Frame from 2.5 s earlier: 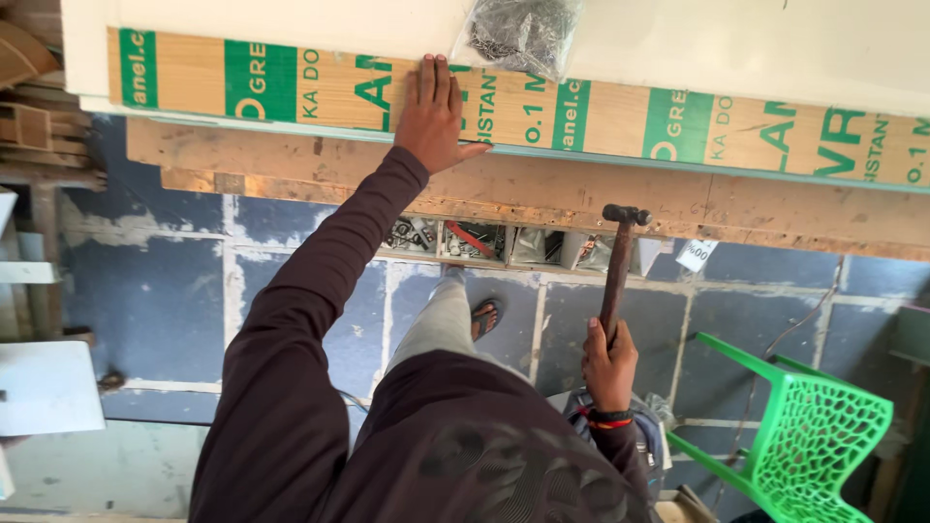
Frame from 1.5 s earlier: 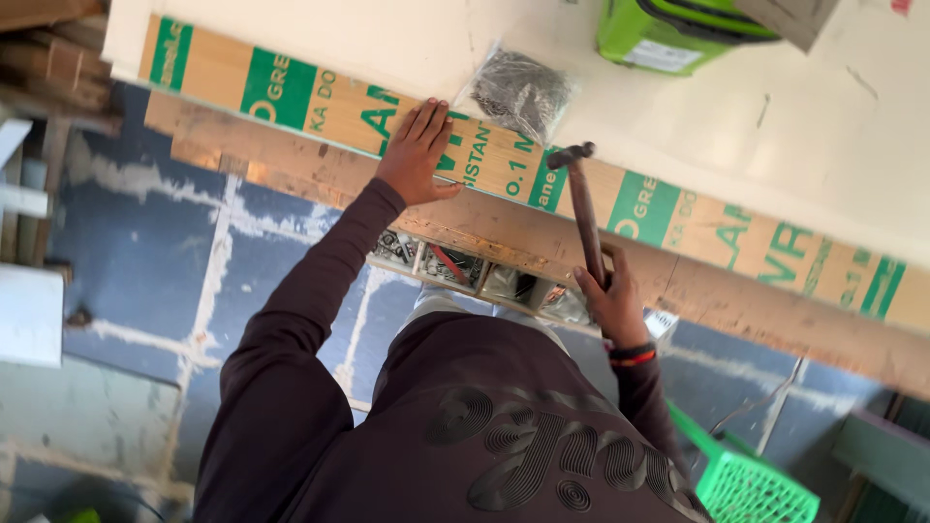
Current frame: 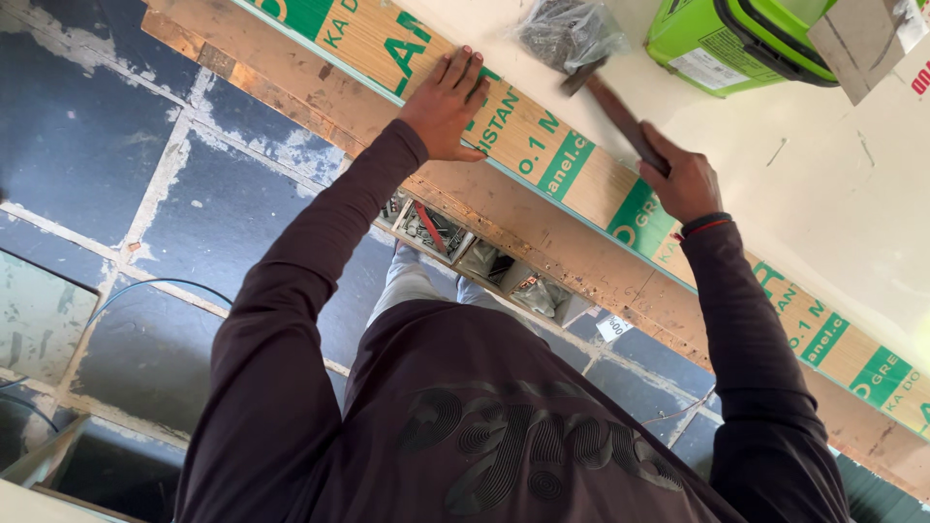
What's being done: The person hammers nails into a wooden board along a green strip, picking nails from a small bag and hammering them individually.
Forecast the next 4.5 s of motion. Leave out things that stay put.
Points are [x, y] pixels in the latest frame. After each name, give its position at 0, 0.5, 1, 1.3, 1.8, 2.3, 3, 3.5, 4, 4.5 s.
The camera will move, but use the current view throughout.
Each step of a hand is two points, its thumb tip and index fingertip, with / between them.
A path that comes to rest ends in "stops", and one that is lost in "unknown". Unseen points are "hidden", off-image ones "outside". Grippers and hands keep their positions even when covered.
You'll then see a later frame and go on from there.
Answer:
ball-peen hammer with wooden handle: [620, 116] [608, 126] [611, 125] [647, 132] [569, 219] [511, 244] [512, 233] [521, 206] [521, 204] [522, 261]
left hand: [481, 153]/[479, 76] [481, 156]/[480, 77] [481, 156]/[481, 77] [476, 154]/[478, 77] [480, 156]/[485, 82] [481, 158]/[487, 84] [480, 158]/[484, 82] [481, 158]/[487, 81] [477, 152]/[480, 87] [523, 25]/[525, 25]
right hand: [643, 162]/[655, 120] [646, 166]/[644, 124] [641, 180]/[641, 134] [633, 194]/[660, 163] [542, 267]/[554, 249] [535, 278]/[550, 253] [524, 276]/[535, 245] [512, 256]/[524, 239] [514, 251]/[529, 236] [499, 300]/[515, 290]

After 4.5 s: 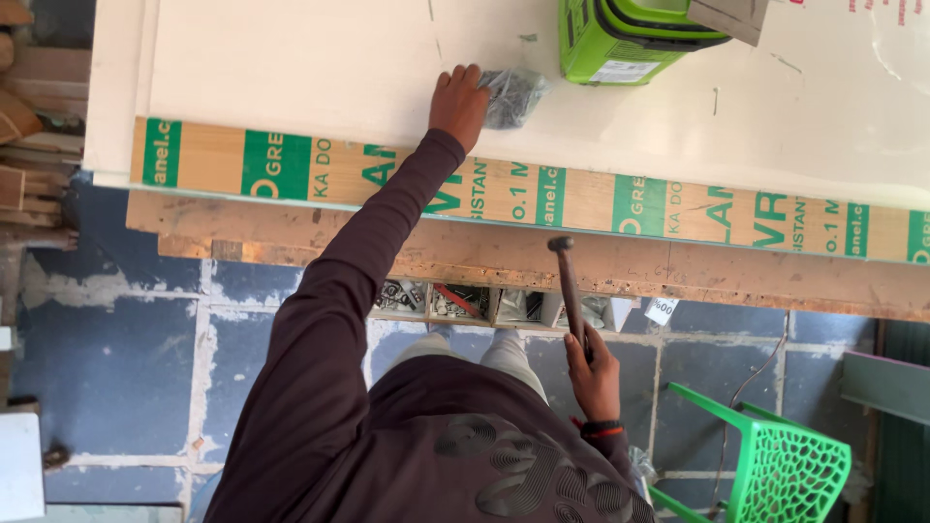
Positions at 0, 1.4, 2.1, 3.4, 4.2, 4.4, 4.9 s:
ball-peen hammer with wooden handle: [570, 293] [572, 285] [552, 297] [454, 245] [416, 223] stops
small metal nail: hidden [606, 397] hidden [401, 180] [386, 176] stops
left hand: [478, 104]/[480, 103] [542, 330]/[556, 331] [610, 495]/[620, 513] [398, 180]/[396, 179] [395, 175]/[371, 137] [395, 176]/[365, 134] [396, 183]/[357, 134]
right hand: [568, 337]/[575, 321] [577, 354]/[581, 342] [568, 346]/[574, 324] [442, 312]/[465, 274] [422, 277]/[437, 240] stops

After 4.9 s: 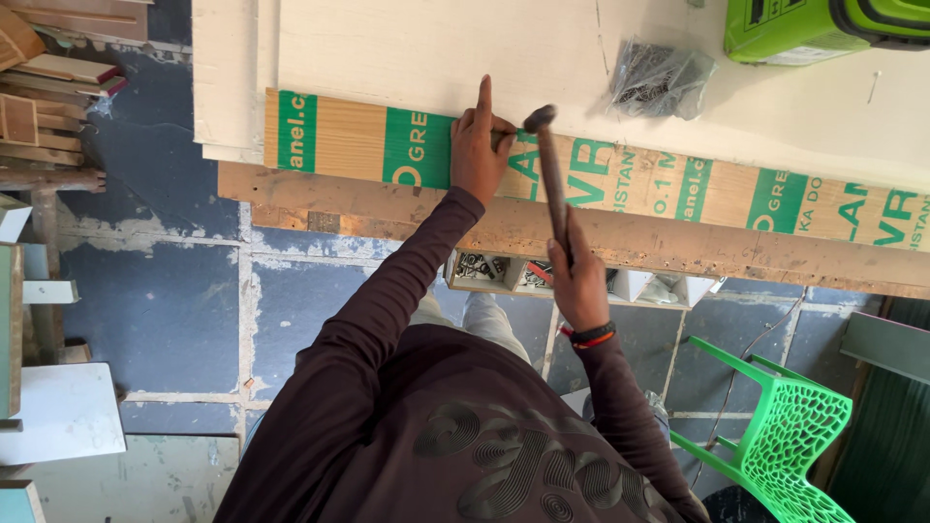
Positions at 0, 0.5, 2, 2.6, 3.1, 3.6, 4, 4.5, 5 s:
ball-peen hammer with wooden handle: [552, 182] [585, 198] [593, 215] [608, 178] [591, 147] [581, 153] [579, 157] [619, 137] [565, 163]
left hand: [509, 134]/[484, 77] [486, 188]/[499, 127] [482, 163]/[475, 100] [488, 161]/[483, 98] [485, 169]/[476, 105] stops
right hand: [551, 242]/[569, 205] [578, 258]/[599, 224] [589, 274]/[591, 256] [606, 241]/[614, 218] [597, 205]/[608, 180] [588, 212]/[597, 188] [591, 211]/[604, 183] [600, 212]/[616, 186] [580, 213]/[598, 185]

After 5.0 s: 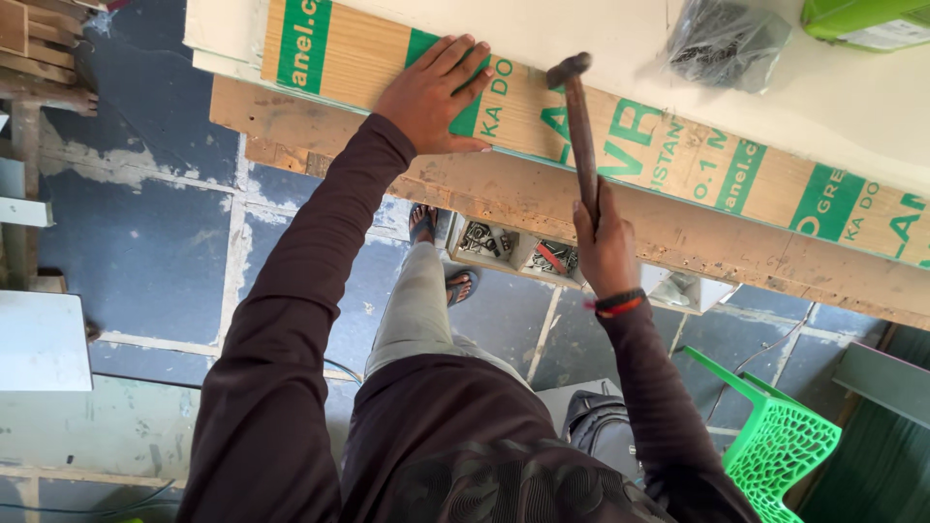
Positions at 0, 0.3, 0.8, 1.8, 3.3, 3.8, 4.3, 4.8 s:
ball-peen hammer with wooden handle: [581, 139] [645, 139] [610, 135] [678, 315] [597, 263] [575, 227] [533, 201] [493, 167]
small metal nail: hidden hidden hidden hidden [439, 85] [453, 101] [452, 106] [444, 104]
left hand: [487, 145]/[489, 65] [486, 145]/[488, 66] [482, 147]/[483, 65] outside [435, 88]/[436, 77] [449, 100]/[451, 91] [448, 105]/[448, 95] [446, 105]/[430, 63]
right hand: [592, 198]/[617, 168] [615, 199]/[639, 167] [598, 204]/[611, 199] [641, 354]/[635, 366] [564, 310]/[560, 321] [542, 285]/[543, 284] [510, 277]/[525, 254] [484, 244]/[507, 211]

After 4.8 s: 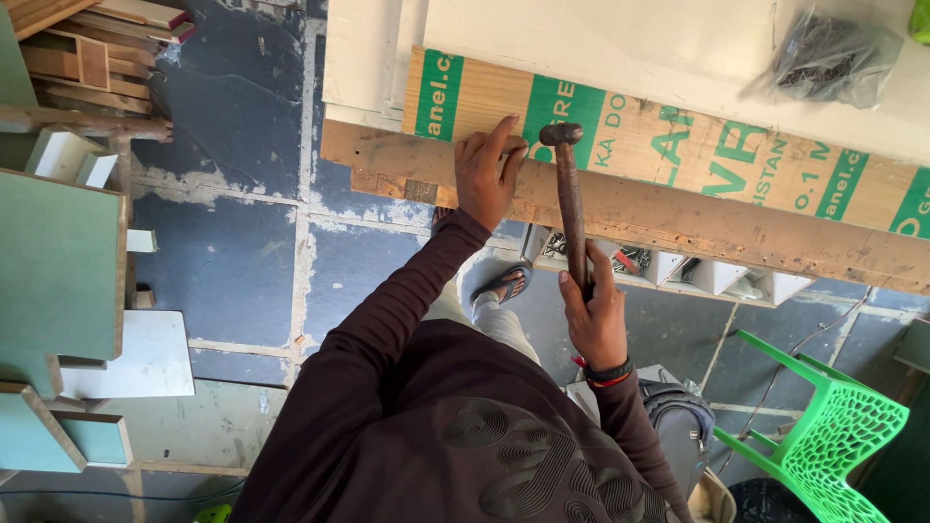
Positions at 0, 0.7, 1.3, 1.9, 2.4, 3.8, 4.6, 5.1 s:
ball-peen hammer with wooden handle: [570, 205] [553, 212] [659, 239] [724, 260] [783, 219] [816, 233] [792, 126] [758, 26]
left hand: [522, 149]/[512, 116] [520, 150]/[504, 113] [512, 156]/[522, 88] [610, 177]/[619, 111] [669, 204]/[651, 129] [547, 105]/[521, 74] [593, 135]/[599, 84] [606, 139]/[609, 64]
right hand: [564, 275]/[583, 243] [554, 273]/[576, 238] [628, 301]/[651, 274] [686, 312]/[699, 292] [757, 279]/[768, 253] [798, 289]/[806, 259] [788, 193]/[774, 164] [791, 80]/[787, 39]

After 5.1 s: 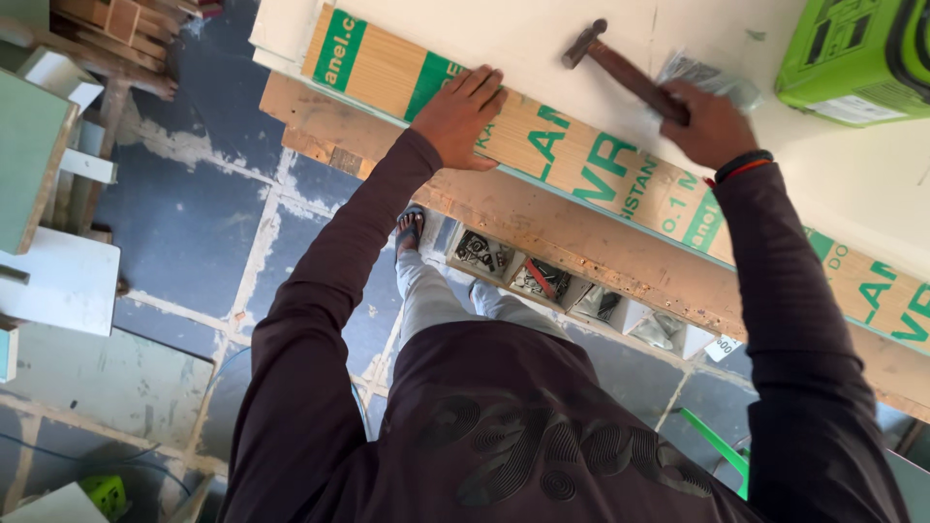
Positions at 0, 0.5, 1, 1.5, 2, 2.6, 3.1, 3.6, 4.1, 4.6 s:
ball-peen hammer with wooden handle: [629, 77] [625, 107] [633, 151] [576, 222] [416, 202] [400, 179] [397, 168] [393, 173] [384, 176] [409, 178]
left hand: [493, 159]/[499, 88] [495, 164]/[502, 94] [498, 173]/[494, 95] [463, 180]/[464, 117] [368, 140]/[371, 77] [377, 139]/[380, 72] [377, 135]/[377, 67] stops
right hand: [656, 133]/[656, 95] [666, 146]/[657, 103] [630, 208]/[649, 185] [550, 288]/[574, 256] [415, 266]/[440, 235] [391, 244]/[418, 216] [389, 235]/[417, 206] [386, 236]/[413, 209] [381, 233]/[410, 205] [390, 244]/[419, 215]

